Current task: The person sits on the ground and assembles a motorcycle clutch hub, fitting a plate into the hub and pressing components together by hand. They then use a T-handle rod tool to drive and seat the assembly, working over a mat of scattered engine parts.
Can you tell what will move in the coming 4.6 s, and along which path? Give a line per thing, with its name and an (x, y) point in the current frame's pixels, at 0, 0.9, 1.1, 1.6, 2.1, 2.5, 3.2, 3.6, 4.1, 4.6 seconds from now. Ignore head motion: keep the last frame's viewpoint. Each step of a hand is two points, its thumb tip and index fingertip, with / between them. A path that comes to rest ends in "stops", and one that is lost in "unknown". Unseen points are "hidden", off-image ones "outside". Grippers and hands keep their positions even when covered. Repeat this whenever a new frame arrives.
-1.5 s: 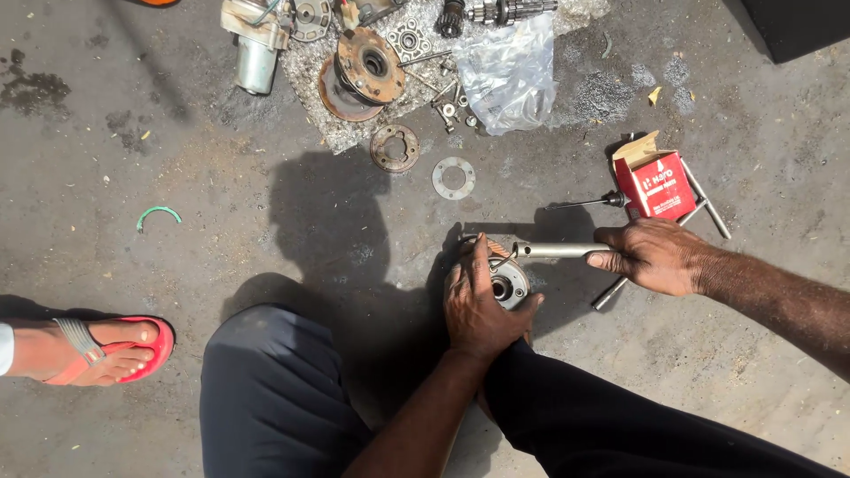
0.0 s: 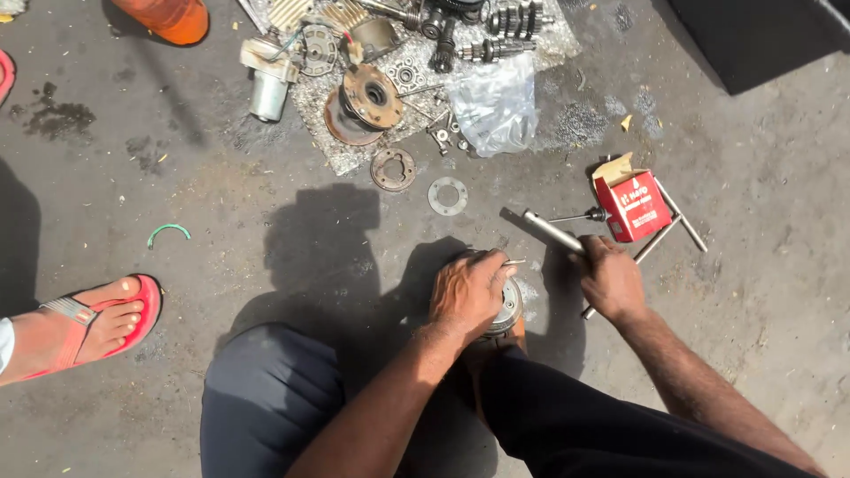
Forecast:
round metal clutch hub: (499, 305) (479, 297) (482, 290) (485, 288) (493, 292) (484, 299) (473, 293) (466, 298) (500, 279) (504, 266)
steel tubular socket wrench: (567, 240) (546, 239) stops
thin L-shaped hex key: (511, 263) hidden hidden hidden hidden hidden hidden hidden (528, 271) (532, 252)
left hand: (512, 265)/(502, 263) (497, 253)/(489, 257) (475, 259)/(471, 267) (482, 271)/(465, 285) (490, 295)/(482, 289) (477, 300)/(483, 293) (499, 332)/(448, 262) (498, 324)/(463, 259) (512, 316)/(483, 244) (516, 304)/(492, 233)
right hand: (575, 257)/(581, 243) (457, 330)/(492, 265) (458, 330)/(494, 258) (460, 326)/(495, 261) (466, 325)/(493, 256) (459, 332)/(490, 265) (509, 300)/(477, 286) (505, 305)/(489, 292) (541, 246)/(554, 258) (550, 264)/(559, 237)

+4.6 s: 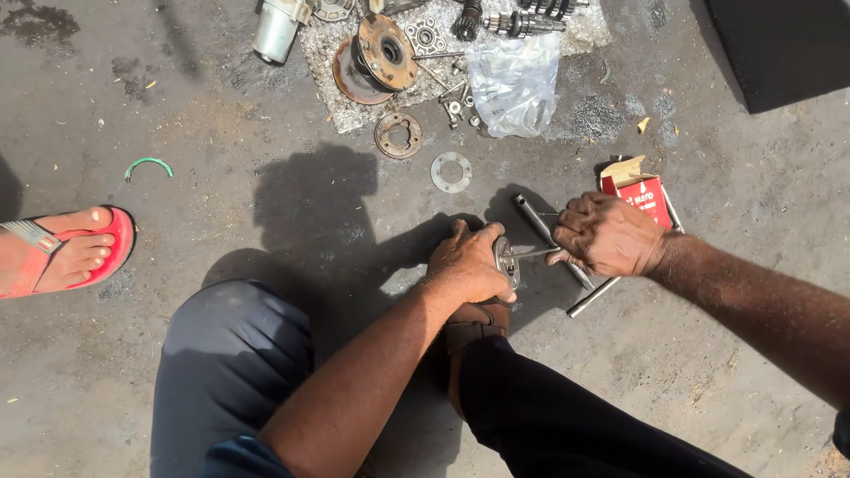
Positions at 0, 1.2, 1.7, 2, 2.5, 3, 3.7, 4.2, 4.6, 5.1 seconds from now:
round metal clutch hub: (503, 263) (494, 270) (485, 255) (487, 266) (496, 263) (501, 264) (499, 241) (499, 248) stops
thin L-shaped hex key: (535, 252) (546, 269) (535, 253) (535, 268) (535, 261) (539, 261) (561, 235) (548, 239) (539, 241) (528, 244)
left hand: (510, 305)/(495, 225) (493, 297)/(522, 243) (474, 279)/(509, 227) (486, 291)/(518, 236) (486, 286)/(523, 233) (486, 290)/(524, 243) (510, 219)/(498, 200) (515, 215)/(496, 209) (519, 218)/(495, 214) (518, 216)/(497, 225)
right hand: (553, 268)/(566, 241) (552, 251)/(552, 261) (552, 263)/(567, 242) (549, 278)/(565, 276) (541, 297)/(553, 266) (549, 271)/(541, 267) (582, 232)/(566, 235) (526, 242)/(530, 237) (526, 253)/(527, 238) (534, 255)/(540, 254)

